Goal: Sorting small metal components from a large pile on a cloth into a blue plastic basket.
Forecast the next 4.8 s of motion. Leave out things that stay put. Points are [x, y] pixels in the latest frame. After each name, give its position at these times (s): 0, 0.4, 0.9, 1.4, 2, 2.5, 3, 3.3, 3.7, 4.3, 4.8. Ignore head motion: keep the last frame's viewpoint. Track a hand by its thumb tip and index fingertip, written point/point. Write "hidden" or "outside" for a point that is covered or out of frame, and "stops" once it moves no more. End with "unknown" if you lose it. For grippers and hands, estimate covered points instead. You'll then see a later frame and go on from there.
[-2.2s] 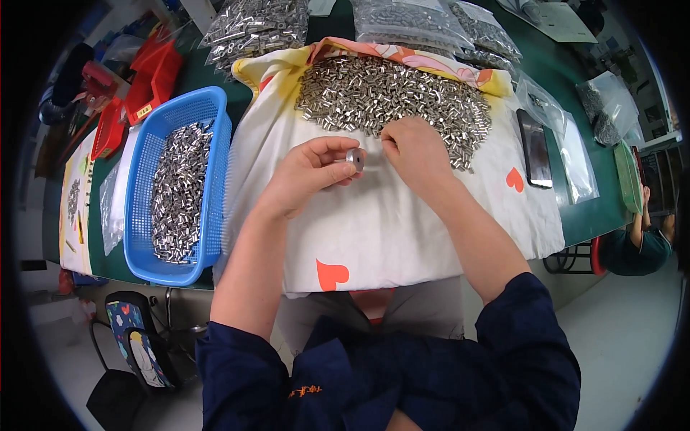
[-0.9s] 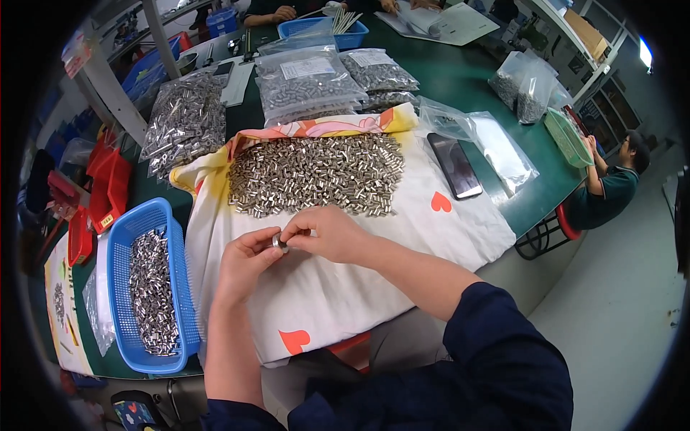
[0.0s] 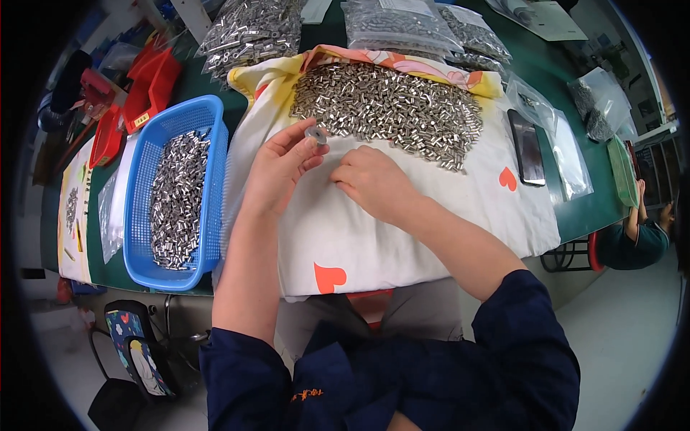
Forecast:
round metal ring gauge: [316, 136] [342, 154] [347, 169] [349, 179] [359, 186] [351, 166] [351, 165] [352, 176] [384, 209] [391, 226] [385, 229]
small metal cylinder: hidden [355, 155] hidden hidden [357, 224] stops
small metal cylinder: hidden hidden hidden hidden [382, 132] [359, 163] hidden hidden hidden hidden hidden
left hand: [312, 139]/[313, 121] [335, 159]/[338, 135] [346, 178]/[350, 158] [350, 190]/[356, 172] [357, 194]/[363, 174] [349, 173]/[351, 154] [351, 175]/[350, 155] [351, 185]/[355, 165] [378, 220]/[384, 198] [384, 240]/[393, 218] [376, 244]/[389, 224]
right hand: [343, 184]/[340, 178] [364, 161]/[360, 156] [363, 172]/[361, 166] [362, 184]/[362, 177] [388, 134]/[387, 130] [370, 165]/[367, 159] [367, 169]/[365, 165] [365, 178]/[367, 173] [431, 156]/[437, 111] [355, 135]/[351, 97] [379, 138]/[380, 130]

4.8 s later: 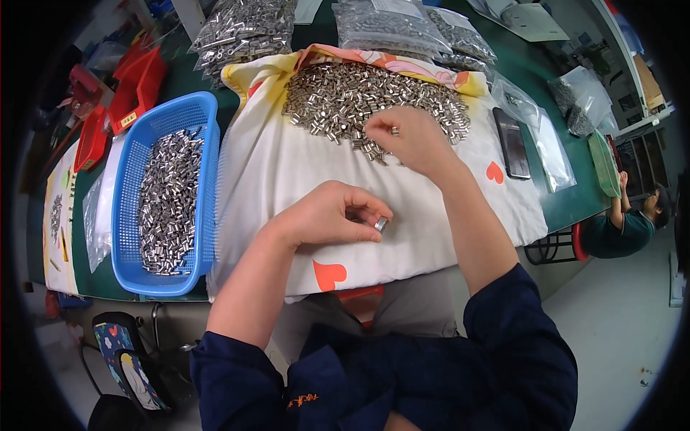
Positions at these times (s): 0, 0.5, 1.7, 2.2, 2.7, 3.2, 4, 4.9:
round metal ring gauge: [382, 224] [371, 216] [345, 164] [357, 184] [356, 176] [351, 166] [358, 184] [348, 163]
small metal cylinder: hidden hidden [358, 161] [357, 211] stops
small metal cylinder: hidden hidden hidden hidden hidden [360, 164] [348, 214] [348, 214]
small metal cylinder: hidden hidden hidden hidden hidden hidden [373, 149] [356, 164]
left hand: [373, 240]/[385, 219] [364, 229]/[377, 207] [347, 174]/[348, 152] [354, 198]/[360, 175] [355, 188]/[359, 166] [350, 173]/[352, 153] [355, 196]/[360, 177] [350, 173]/[348, 154]
right hand: [373, 135]/[373, 128] [386, 160]/[389, 159] [364, 166]/[365, 161] [400, 155]/[402, 149] [394, 150]/[393, 147] [369, 169]/[366, 166] [378, 155]/[379, 148] [366, 167]/[365, 162]

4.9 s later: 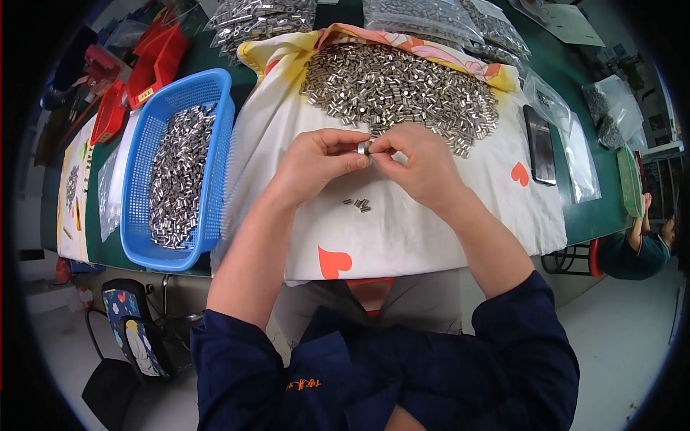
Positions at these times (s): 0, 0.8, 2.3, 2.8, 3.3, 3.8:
round metal ring gauge: [363, 150] [368, 172] [364, 151] [371, 167] [363, 152] [365, 151]
small metal cylinder: [370, 151] [331, 197] stops
small metal cylinder: hidden hidden [370, 152] [349, 206] stops
left hand: [364, 160]/[365, 140] [364, 186]/[372, 163] [364, 161]/[365, 142] [366, 181]/[373, 160] [362, 159]/[364, 139] [364, 162]/[364, 141]
right hand: [381, 155]/[381, 150] [404, 143]/[406, 139] [381, 158]/[383, 155] [402, 139]/[404, 137] [389, 147]/[385, 143] [380, 156]/[380, 152]

